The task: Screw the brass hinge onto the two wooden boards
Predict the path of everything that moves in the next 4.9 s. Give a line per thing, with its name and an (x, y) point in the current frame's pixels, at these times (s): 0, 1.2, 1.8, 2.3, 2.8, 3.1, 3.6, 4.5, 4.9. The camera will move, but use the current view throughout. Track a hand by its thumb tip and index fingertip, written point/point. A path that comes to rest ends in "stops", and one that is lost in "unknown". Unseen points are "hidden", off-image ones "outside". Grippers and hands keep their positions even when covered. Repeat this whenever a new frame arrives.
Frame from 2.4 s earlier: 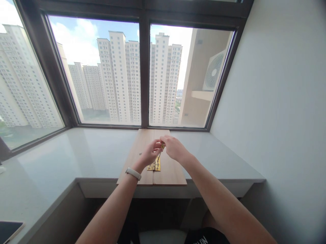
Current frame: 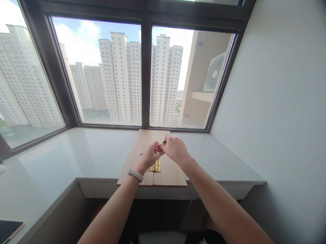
yellow and black screwdriver: (162, 146) (162, 151) (166, 147) (181, 149) (182, 164) (169, 159) (158, 153) (151, 146) (151, 146)
small metal screw: hidden hidden hidden (156, 154) (141, 154) (141, 155) (141, 155) hidden hidden
left hand: (165, 152)/(162, 151) (159, 157)/(161, 153) (159, 160)/(161, 161) (157, 154)/(156, 156) (140, 152)/(141, 152) (139, 153)/(141, 152) (138, 151)/(140, 151) (147, 148)/(148, 147) (151, 149)/(152, 144)
right hand: (161, 144)/(166, 142) (164, 145)/(163, 145) (174, 142)/(167, 141) (191, 150)/(187, 147) (192, 166)/(189, 163) (178, 159)/(174, 157) (166, 151)/(161, 150) (149, 140)/(154, 141) (151, 142)/(151, 142)

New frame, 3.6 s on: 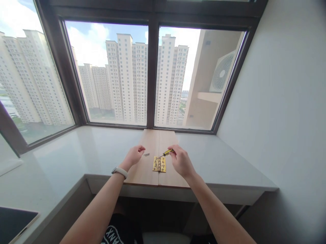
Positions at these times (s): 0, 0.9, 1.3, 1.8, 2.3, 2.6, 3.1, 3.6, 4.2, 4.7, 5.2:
yellow and black screwdriver: (165, 154) (158, 147) (157, 147) (157, 145) (157, 145) (157, 146) (156, 147) (157, 146) (157, 147) (156, 146) (156, 144)
left hand: (144, 151)/(146, 151) (153, 148)/(154, 147) (157, 149)/(158, 144) (160, 147)/(160, 143) (161, 147)/(159, 143) (160, 148)/(160, 144) (158, 148)/(158, 146) (159, 148)/(158, 142) (158, 148)/(159, 144) (158, 148)/(157, 143) (157, 148)/(154, 147)
right hand: (172, 152)/(168, 151) (155, 140)/(160, 142) (157, 142)/(157, 142) (156, 141)/(160, 139) (158, 141)/(158, 141) (159, 144)/(156, 144) (154, 139)/(158, 142) (159, 144)/(156, 142) (156, 139)/(159, 139) (158, 144)/(154, 143) (151, 141)/(155, 138)

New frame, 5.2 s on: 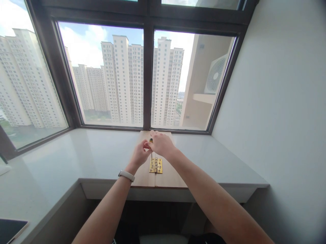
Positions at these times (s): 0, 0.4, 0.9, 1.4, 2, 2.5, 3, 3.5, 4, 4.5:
right hand: (147, 143)/(151, 139) (149, 142)/(153, 144) (153, 146)/(150, 145) (147, 141)/(153, 143) (155, 144)/(151, 145) (150, 141)/(155, 142) (153, 143)/(151, 144) (148, 143)/(151, 138) (150, 141)/(152, 143) (150, 146)/(150, 142)

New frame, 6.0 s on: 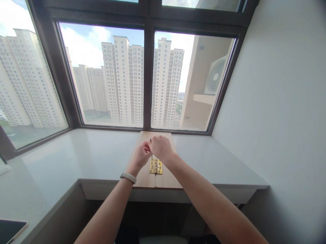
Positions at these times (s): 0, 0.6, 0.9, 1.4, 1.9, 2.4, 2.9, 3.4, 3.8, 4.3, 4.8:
yellow and black screwdriver: (151, 148) (152, 148) (151, 148) (153, 148) (152, 147) (153, 148) (152, 149) (154, 152) (169, 145) (192, 182) (186, 170)
small metal screw: (152, 161) (152, 161) (151, 160) (152, 161) (152, 161) (152, 161) (152, 161) (152, 161) (153, 161) (142, 154) (144, 156)
left hand: (153, 151)/(152, 148) (155, 151)/(154, 147) (156, 151)/(153, 150) (155, 151)/(156, 148) (156, 152)/(154, 148) (155, 153)/(156, 149) (155, 154)/(154, 151) (150, 161)/(152, 159) (154, 162)/(156, 161) (142, 152)/(142, 152) (143, 153)/(143, 153)
right hand: (149, 141)/(153, 143) (152, 146)/(151, 141) (150, 142)/(154, 144) (155, 148)/(152, 145) (151, 141)/(154, 142) (156, 147)/(151, 143) (153, 144)/(155, 143) (155, 147)/(155, 148) (172, 141)/(172, 142) (201, 185)/(202, 183) (193, 173)/(193, 171)

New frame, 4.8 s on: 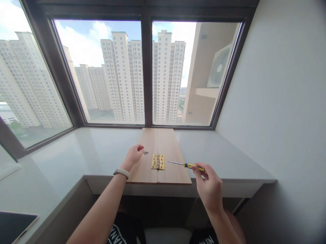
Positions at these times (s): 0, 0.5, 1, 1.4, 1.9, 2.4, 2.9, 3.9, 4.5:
yellow and black screwdriver: (187, 165) (174, 160) (163, 150) (164, 148) stops
left hand: (144, 150)/(144, 149) (146, 152)/(146, 152) (161, 154)/(161, 149) (165, 151)/(167, 148) (166, 151)/(167, 149) (167, 153)/(165, 149) (165, 149)/(166, 145) (166, 150)/(166, 146) (167, 151)/(163, 149)
right hand: (194, 168)/(194, 166) (179, 158)/(177, 158) (163, 147)/(162, 143) (162, 143)/(163, 143) (162, 145)/(160, 142) (161, 143)/(163, 145) (163, 145)/(162, 141) (163, 147)/(161, 143) (162, 144)/(164, 144)

